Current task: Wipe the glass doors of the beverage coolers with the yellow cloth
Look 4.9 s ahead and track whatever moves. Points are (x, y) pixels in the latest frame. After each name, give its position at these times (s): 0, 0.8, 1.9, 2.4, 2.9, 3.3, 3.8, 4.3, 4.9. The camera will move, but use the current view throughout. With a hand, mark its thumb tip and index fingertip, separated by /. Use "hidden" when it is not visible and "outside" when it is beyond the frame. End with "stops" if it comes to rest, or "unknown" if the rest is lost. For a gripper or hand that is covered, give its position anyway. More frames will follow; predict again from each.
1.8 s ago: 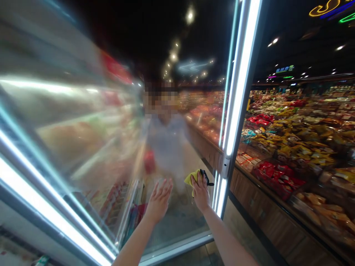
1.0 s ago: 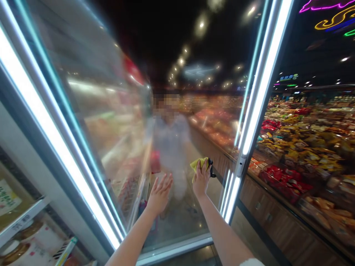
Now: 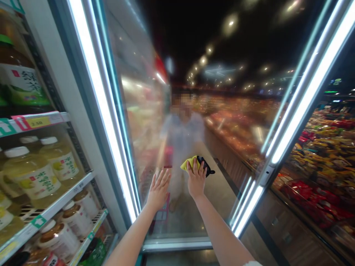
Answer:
yellow and black cloth: (195, 166) (189, 170) (156, 171) (146, 174) (141, 169) (141, 168) (140, 162) (152, 158) (177, 160)
left hand: (166, 191)/(171, 175) (154, 194)/(159, 177) (129, 200)/(133, 182) (122, 206)/(127, 187) (118, 208)/(124, 189) (118, 205)/(123, 185) (122, 198)/(122, 178) (132, 188)/(130, 169) (146, 180)/(146, 163)
right hand: (194, 174)/(189, 163) (187, 178)/(180, 167) (152, 181)/(143, 174) (137, 185)/(130, 180) (131, 181)/(127, 179) (130, 180)/(127, 178) (132, 173)/(126, 169) (147, 169)/(139, 162) (172, 169)/(166, 160)

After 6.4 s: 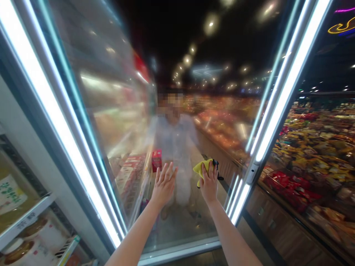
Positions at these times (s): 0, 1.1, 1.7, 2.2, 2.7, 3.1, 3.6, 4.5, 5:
yellow and black cloth: (206, 168) (229, 168) (238, 168) (240, 159) (243, 153) (243, 157) (238, 158) (217, 156) (206, 157)
left hand: (172, 182)/(178, 169) (198, 178)/(207, 167) (210, 178)/(219, 167) (213, 176)/(222, 166) (212, 175)/(221, 164) (212, 175)/(220, 163) (205, 178)/(211, 164) (187, 175)/(193, 161) (176, 177)/(181, 163)
right hand: (202, 177)/(200, 164) (227, 175)/(230, 161) (236, 175)/(240, 161) (240, 166)/(240, 152) (242, 160)/(243, 147) (241, 163)/(242, 149) (233, 163)/(231, 153) (215, 162)/(210, 154) (205, 163)/(200, 155)

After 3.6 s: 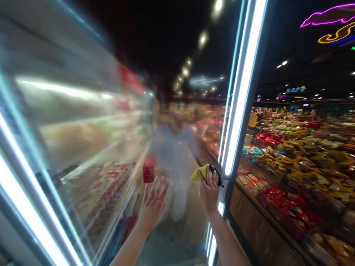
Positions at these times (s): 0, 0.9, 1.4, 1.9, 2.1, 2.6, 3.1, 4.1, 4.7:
yellow and black cloth: (206, 174) (179, 173) (166, 173) (155, 174) (164, 169) (151, 171) (137, 171) (100, 182) (69, 179)
left hand: (164, 199)/(169, 183) (142, 195)/(147, 179) (128, 198)/(130, 181) (116, 202)/(117, 184) (110, 202)/(111, 184) (101, 200)/(98, 184) (86, 201)/(78, 186) (48, 209)/(38, 194) (36, 217)/(35, 197)
right hand: (201, 180)/(198, 169) (177, 180)/(171, 170) (164, 181)/(159, 171) (151, 183)/(146, 172) (158, 178)/(156, 166) (145, 180)/(141, 168) (129, 180)/(126, 170) (91, 190)/(84, 183) (58, 191)/(50, 183)

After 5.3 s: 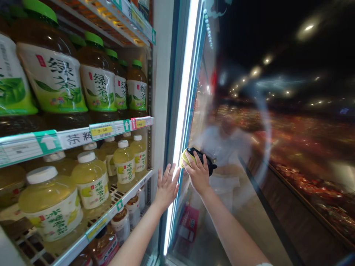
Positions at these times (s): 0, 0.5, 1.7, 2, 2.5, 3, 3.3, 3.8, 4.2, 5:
yellow and black cloth: (197, 160) (195, 156) (208, 159) (233, 154) (259, 160) (284, 166) (276, 164) (311, 171) (335, 187) outside
left hand: (179, 184)/(181, 169) (175, 181)/(177, 166) (186, 168)/(188, 154) (195, 164)/(197, 149) (210, 166)/(214, 151) (226, 168)/(232, 154) (237, 170)/(246, 156) (257, 175)/(270, 162) (277, 182)/(294, 170) (306, 191)/(331, 179)
right hand: (185, 169)/(182, 163) (182, 165)/(181, 163) (200, 165)/(194, 157) (224, 163)/(221, 150) (249, 167)/(250, 154) (270, 172)/(274, 159) (270, 172)/(268, 159) (304, 179)/(304, 165) (327, 192)/(332, 177) outside

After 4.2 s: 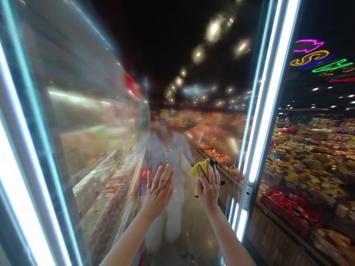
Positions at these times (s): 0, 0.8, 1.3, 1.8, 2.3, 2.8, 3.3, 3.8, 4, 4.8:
yellow and black cloth: (204, 171) (237, 162) (242, 157) (244, 142) (241, 139) (236, 139) (227, 142) (217, 143) (205, 156) (188, 147)
left hand: (172, 185)/(174, 171) (193, 182)/(197, 168) (203, 178)/(208, 165) (205, 177)/(213, 164) (205, 175)/(209, 162) (199, 175)/(201, 161) (190, 177)/(192, 162) unknown
right hand: (202, 176)/(200, 164) (232, 167)/(234, 156) (239, 162)/(239, 152) (243, 149)/(243, 138) (236, 145)/(239, 135) (231, 145)/(232, 135) (222, 149)/(222, 139) (212, 150)/(212, 139) (200, 163)/(197, 153) (179, 154)/(178, 144)

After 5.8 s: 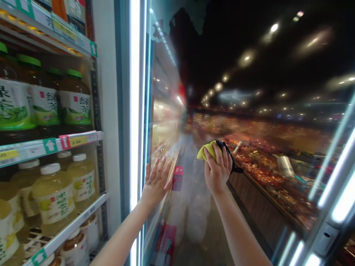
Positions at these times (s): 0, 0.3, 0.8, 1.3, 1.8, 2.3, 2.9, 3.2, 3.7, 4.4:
yellow and black cloth: (214, 154) (192, 160) (176, 157) (163, 152) (157, 154) (158, 146) (178, 138) (188, 148) (206, 155) (239, 137)
left hand: (171, 179)/(171, 163) (165, 180)/(163, 163) (155, 180)/(154, 164) (150, 184)/(149, 167) (146, 186)/(143, 169) (144, 185)/(143, 167) (156, 177)/(156, 159) (164, 175)/(163, 156) (177, 171)/(177, 154) (203, 164)/(206, 147)
right hand: (206, 160)/(203, 150) (186, 167)/(178, 159) (170, 164)/(161, 155) (152, 161)/(146, 153) (141, 162)/(140, 159) (146, 153)/(142, 150) (171, 147)/(165, 138) (182, 153)/(177, 144) (200, 160)/(194, 150) (233, 145)/(231, 134)

